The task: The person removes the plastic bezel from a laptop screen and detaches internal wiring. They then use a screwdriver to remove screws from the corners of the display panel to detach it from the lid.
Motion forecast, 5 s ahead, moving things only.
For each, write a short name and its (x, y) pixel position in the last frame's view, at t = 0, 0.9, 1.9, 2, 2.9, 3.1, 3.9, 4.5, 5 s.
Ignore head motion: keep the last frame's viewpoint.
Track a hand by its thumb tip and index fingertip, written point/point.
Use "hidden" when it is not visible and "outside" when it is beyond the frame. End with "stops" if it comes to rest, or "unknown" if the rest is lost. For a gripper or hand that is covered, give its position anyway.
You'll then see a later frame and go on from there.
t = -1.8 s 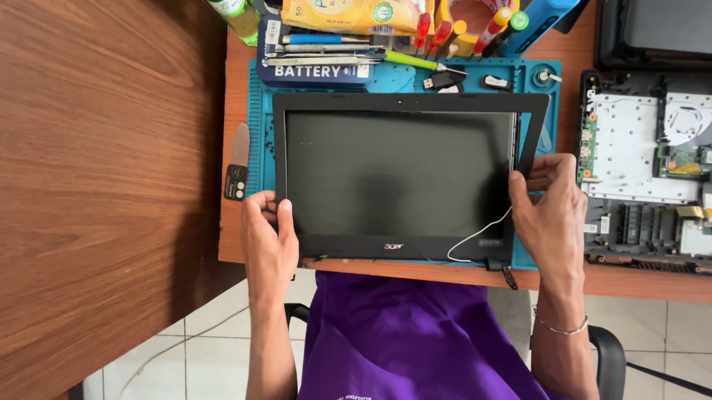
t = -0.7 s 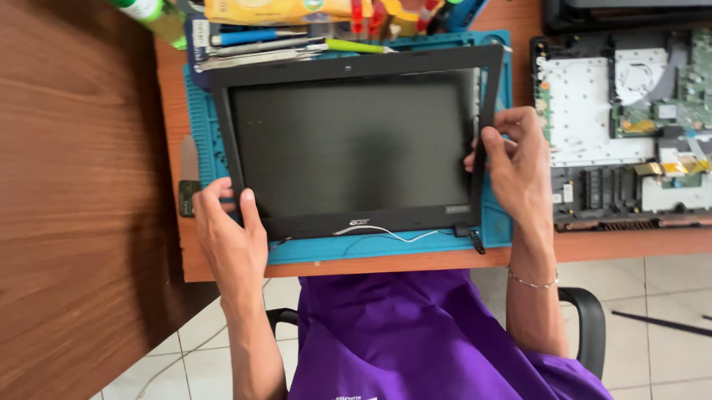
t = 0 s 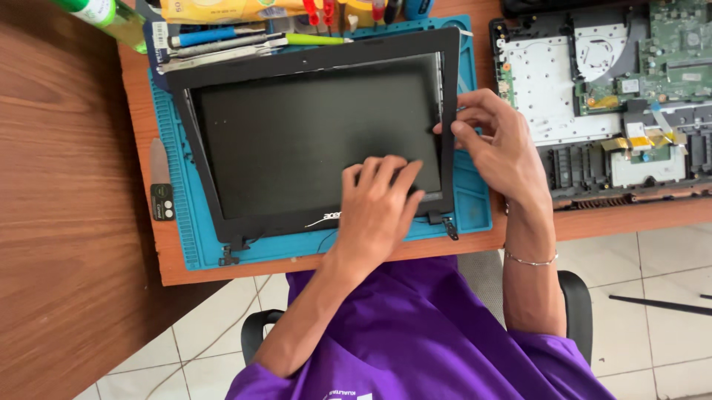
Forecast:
left hand: (419, 194)/(418, 164) (438, 160)/(435, 160) (419, 142)/(457, 127) (414, 136)/(454, 122) (432, 145)/(457, 118) (433, 145)/(457, 117) (418, 224)/(420, 192) (418, 220)/(417, 191) (410, 213)/(425, 189)
right hand: (455, 123)/(454, 102) (435, 184)/(456, 175) (439, 174)/(462, 179) (440, 176)/(461, 183) (437, 170)/(460, 173) (440, 171)/(462, 176) (456, 165)/(455, 176) (445, 186)/(454, 179) (447, 186)/(453, 186)

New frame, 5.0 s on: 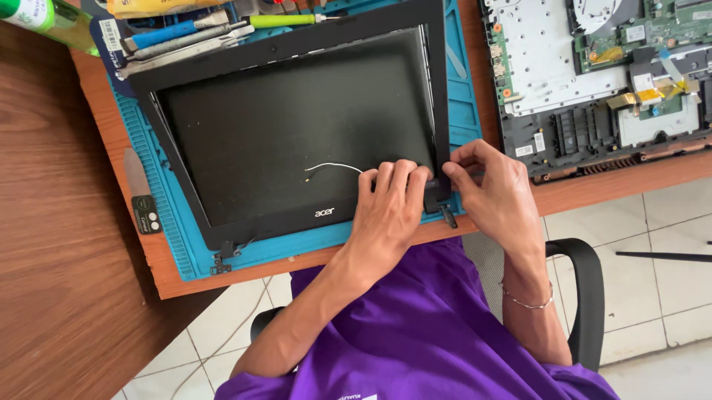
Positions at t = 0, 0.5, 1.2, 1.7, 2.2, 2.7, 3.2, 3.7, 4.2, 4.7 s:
left hand: (410, 197)/(425, 170) (413, 198)/(428, 175) (414, 202)/(429, 175) (419, 205)/(423, 181) (420, 217)/(430, 177) (416, 221)/(427, 184) (418, 214)/(428, 184) (438, 220)/(435, 175) stops
right hand: (449, 165)/(455, 164) (448, 166)/(453, 162) (449, 165)/(457, 159) (448, 165)/(455, 160) (472, 182)/(455, 150) (465, 183)/(453, 147) (462, 183)/(455, 146) (459, 173)/(455, 149) (446, 174)/(455, 156) (448, 174)/(454, 175)

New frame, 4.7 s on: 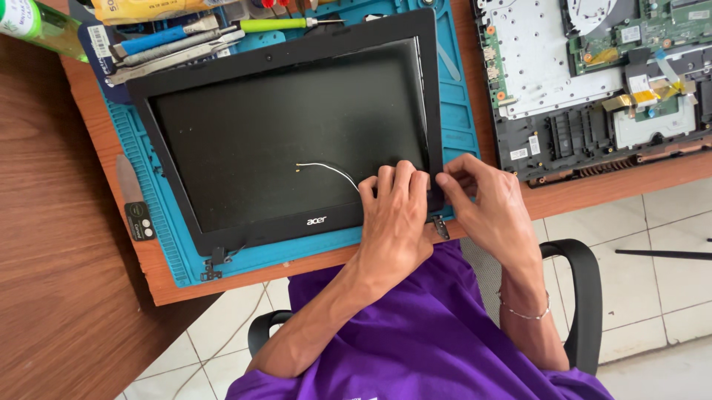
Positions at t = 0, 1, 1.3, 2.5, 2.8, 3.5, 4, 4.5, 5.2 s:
Acer laptop screen with black bezel: (293, 132) (298, 135) (296, 142) (301, 144) (305, 144) (314, 151) (316, 146) (301, 149) (305, 143)
metal pry blade with black handle: (132, 198) (132, 198) (132, 198) (132, 198) (132, 198) (132, 198) (132, 198) (134, 204) (300, 192)
left hand: (432, 223)/(427, 182) (374, 230)/(354, 210) (384, 227)/(380, 197) (406, 205)/(408, 192) (404, 219)/(404, 192) (365, 230)/(356, 208) (172, 213)/(159, 205) (149, 219)/(127, 215) (292, 187)/(288, 185)
right hand: (442, 176)/(448, 176) (442, 169)/(446, 166) (442, 174)/(446, 173) (446, 172)/(450, 172) (450, 170)/(451, 171) (426, 177)/(452, 175) (433, 172)/(454, 168) (406, 212)/(416, 173) (398, 205)/(402, 198)

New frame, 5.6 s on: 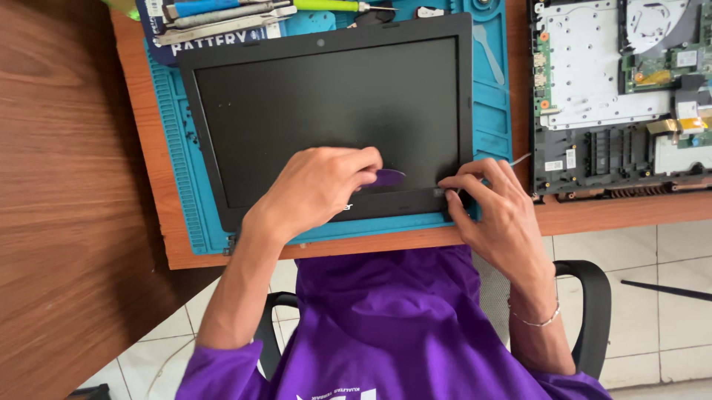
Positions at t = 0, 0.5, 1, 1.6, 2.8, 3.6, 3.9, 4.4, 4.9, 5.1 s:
metal pry blade with black handle: (376, 178) (421, 175) (423, 180) (426, 186) (408, 193) (359, 197) (336, 201) (317, 206) (280, 211) (266, 213)
left hand: (373, 174)/(365, 173) (419, 168)/(410, 164) (416, 173)/(421, 169) (422, 174)/(423, 175) (407, 184)/(405, 188) (357, 193)/(366, 194) (334, 193)/(345, 200) (317, 195)/(332, 201) (286, 199)/(303, 206) (279, 200)/(289, 208)
right hand: (451, 194)/(447, 183) (436, 232)/(450, 183) (437, 231)/(454, 185) (438, 229)/(446, 185) (425, 226)/(433, 194) (395, 231)/(391, 196) (393, 224)/(393, 197) (375, 231)/(375, 193) (369, 228)/(356, 198) (370, 229)/(357, 197)

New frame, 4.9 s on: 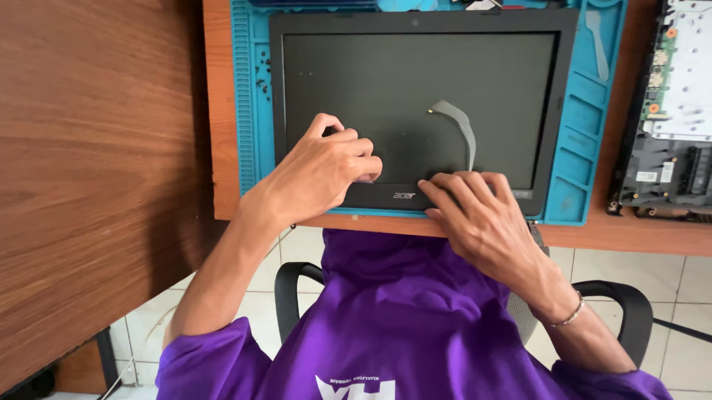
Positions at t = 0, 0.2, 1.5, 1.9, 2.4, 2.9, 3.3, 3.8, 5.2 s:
metal pry blade with black handle: (362, 177) (348, 176) (327, 174) (329, 173) (319, 164) (211, 153) (200, 172) stops
left hand: (346, 168)/(363, 179) (339, 168)/(349, 178) (344, 165)/(340, 173) (342, 160)/(342, 169) (340, 146)/(338, 155) (208, 140)/(208, 145) (284, 155)/(264, 149) (294, 152)/(275, 152) (280, 162)/(272, 166)
right hand: (429, 213)/(424, 179) (430, 214)/(424, 179) (421, 214)/(425, 182) (412, 222)/(425, 183) (401, 221)/(426, 186) (407, 221)/(425, 186) (405, 222)/(426, 185) (402, 221)/(423, 185) (325, 213)/(319, 185)

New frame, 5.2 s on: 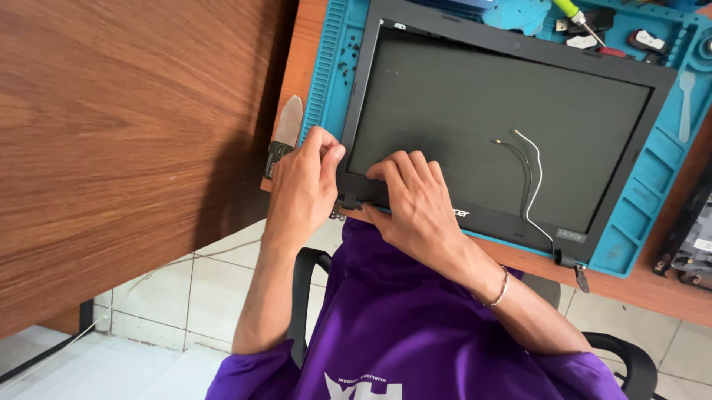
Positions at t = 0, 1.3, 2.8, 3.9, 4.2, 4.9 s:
left hand: (341, 145)/(330, 147) (348, 153)/(333, 151) (349, 156)/(335, 148) (358, 167)/(341, 151) (355, 162)/(339, 150) (365, 178)/(340, 149)
right hand: (369, 207)/(373, 177) (359, 205)/(365, 171) (368, 210)/(379, 179) (359, 212)/(381, 183) (381, 215)/(385, 174) (387, 211)/(393, 176)

